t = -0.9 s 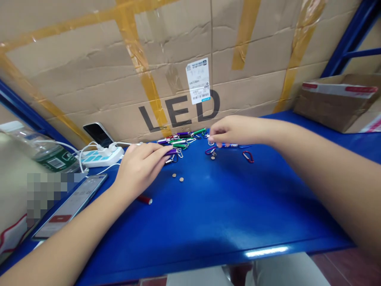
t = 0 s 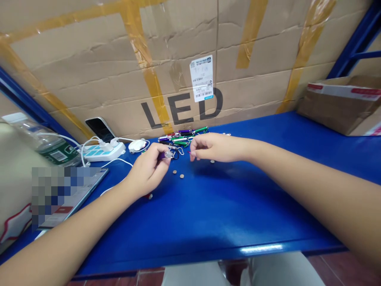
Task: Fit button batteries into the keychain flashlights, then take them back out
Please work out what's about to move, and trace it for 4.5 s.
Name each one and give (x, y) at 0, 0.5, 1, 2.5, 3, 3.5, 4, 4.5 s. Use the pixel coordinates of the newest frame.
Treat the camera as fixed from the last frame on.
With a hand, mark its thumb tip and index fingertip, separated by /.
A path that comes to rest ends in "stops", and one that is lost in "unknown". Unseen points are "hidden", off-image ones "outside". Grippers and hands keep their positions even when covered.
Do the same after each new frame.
purple keychain flashlight: (166, 155) (167, 167) (163, 172) (170, 163) (169, 155) (156, 151) hidden hidden
purple carabiner: (194, 157) (184, 163) (181, 158) (178, 152) (179, 150) hidden hidden hidden
red keychain flashlight: (148, 195) (148, 195) (148, 195) (148, 195) (148, 195) (148, 195) (141, 195) (163, 169)
silver button battery: (182, 176) (182, 176) (182, 176) (182, 176) (182, 176) (182, 176) (182, 176) (178, 160)
left hand: (169, 157)/(170, 155) (177, 162)/(180, 162) (176, 161)/(177, 161) (183, 160)/(169, 175) (176, 149)/(170, 164) (161, 151)/(162, 147) (138, 203)/(147, 195) (175, 171)/(173, 165)
right hand: (196, 155)/(193, 158) (181, 162)/(182, 165) (184, 163)/(199, 176) (182, 156)/(193, 160) (184, 153)/(194, 164) (196, 150)/(205, 156) (187, 171)/(187, 170) (182, 163)/(180, 161)

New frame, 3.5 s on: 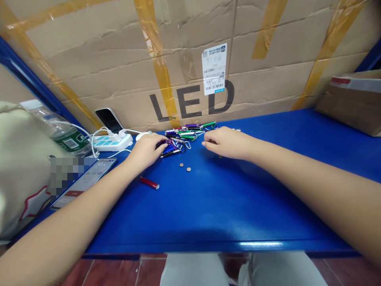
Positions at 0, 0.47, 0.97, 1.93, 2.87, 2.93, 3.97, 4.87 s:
red keychain flashlight: (149, 183) (151, 183) (174, 159) (178, 153) (182, 157) (182, 158) (177, 149) (176, 151)
silver button battery: (189, 169) (189, 169) (186, 153) hidden hidden hidden hidden hidden
silver button battery: (182, 164) (182, 164) (182, 164) (182, 164) hidden hidden (186, 146) (182, 151)
silver button battery: (221, 156) (221, 156) (221, 156) (221, 156) (186, 157) (186, 155) hidden hidden
left hand: (168, 143)/(169, 140) (145, 192)/(154, 185) (183, 163)/(181, 158) (182, 155)/(183, 154) (185, 161)/(185, 158) (185, 161)/(185, 158) (181, 154)/(180, 151) (183, 157)/(183, 155)
right hand: (204, 144)/(213, 150) (194, 165)/(195, 164) (190, 156)/(189, 154) (214, 151)/(213, 149) (190, 159)/(187, 158) (190, 158)/(188, 157) (189, 147)/(188, 148) (220, 152)/(230, 152)

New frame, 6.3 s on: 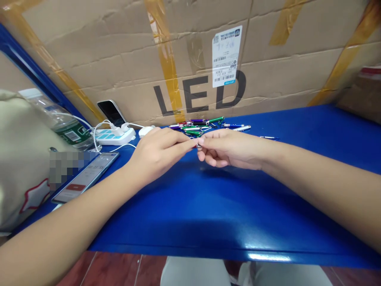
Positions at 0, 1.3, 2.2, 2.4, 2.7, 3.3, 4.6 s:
red carabiner: (276, 151) (276, 151) (276, 151) (276, 151) (276, 151) (276, 151) (255, 152)
right hand: (194, 143)/(199, 155) (198, 141)/(200, 152) (194, 135)/(202, 157) (195, 139)/(206, 155) (197, 129)/(209, 155) (197, 141)/(201, 153) (255, 151)/(263, 146)

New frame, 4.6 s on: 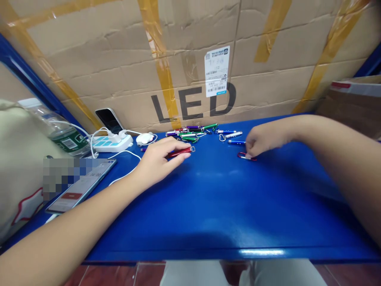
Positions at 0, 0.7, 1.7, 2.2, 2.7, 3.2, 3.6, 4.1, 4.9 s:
red keychain flashlight: (180, 152) (180, 159) (181, 161) (182, 163) (179, 154) (186, 157) (186, 157) (186, 158) (194, 143)
red carabiner: (246, 156) (197, 158) (191, 149) (190, 152) (196, 147) (208, 153) (204, 155) (200, 155) hidden
silver end cap with ring: (192, 149) (186, 156) (187, 157) (187, 154) (187, 151) (197, 157) (196, 157) hidden hidden
left hand: (188, 154)/(190, 149) (195, 160)/(193, 159) (195, 165)/(190, 156) (194, 168)/(187, 157) (189, 156)/(184, 151) (182, 159)/(186, 156) (178, 161)/(180, 155) (175, 159)/(175, 152) (159, 151)/(164, 144)
right hand: (246, 156)/(253, 151) (198, 167)/(206, 170) (195, 155)/(198, 157) (194, 158)/(195, 155) (199, 154)/(200, 154) (211, 154)/(210, 157) (214, 154)/(208, 157) (198, 158)/(200, 157) (202, 148)/(200, 147)

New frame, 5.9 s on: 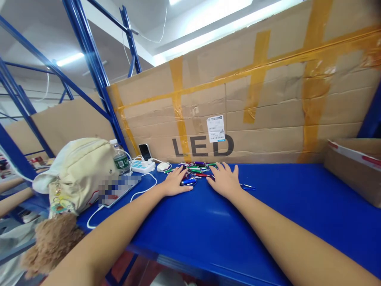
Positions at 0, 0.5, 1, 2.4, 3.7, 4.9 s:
black keychain flashlight: (184, 183) (191, 181) (199, 179) (193, 188) (190, 189) hidden
left hand: (192, 188)/(187, 170) (198, 177)/(194, 164) (193, 180)/(197, 170) (193, 193)/(193, 189) (194, 186)/(192, 195) (197, 191)/(197, 202)
right hand: (207, 177)/(210, 167) (208, 172)/(209, 167) (206, 176)/(210, 177) (194, 175)/(205, 195) (194, 180)/(203, 196) (193, 184)/(203, 195)

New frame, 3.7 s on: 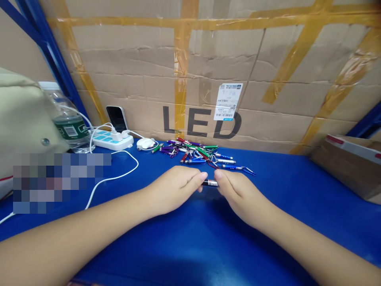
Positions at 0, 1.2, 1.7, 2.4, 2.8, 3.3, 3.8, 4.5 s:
black keychain flashlight: (207, 183) hidden (207, 189) (195, 189) (194, 185) hidden hidden (157, 173)
silver end cap with carabiner: (217, 184) hidden (213, 186) (216, 182) (217, 187) (218, 189) (212, 192) (210, 180)
left hand: (210, 178)/(202, 190) (216, 186)/(211, 200) (217, 191)/(207, 203) (196, 193)/(199, 192) (191, 185)/(196, 185) (176, 163)/(174, 161) (211, 195)/(201, 184) (212, 187)/(212, 183)
right hand: (213, 170)/(220, 191) (210, 176)/(221, 191) (212, 177)/(221, 192) (212, 170)/(224, 187) (211, 175)/(225, 190) (210, 176)/(224, 192) (208, 174)/(216, 197) (209, 178)/(214, 188)

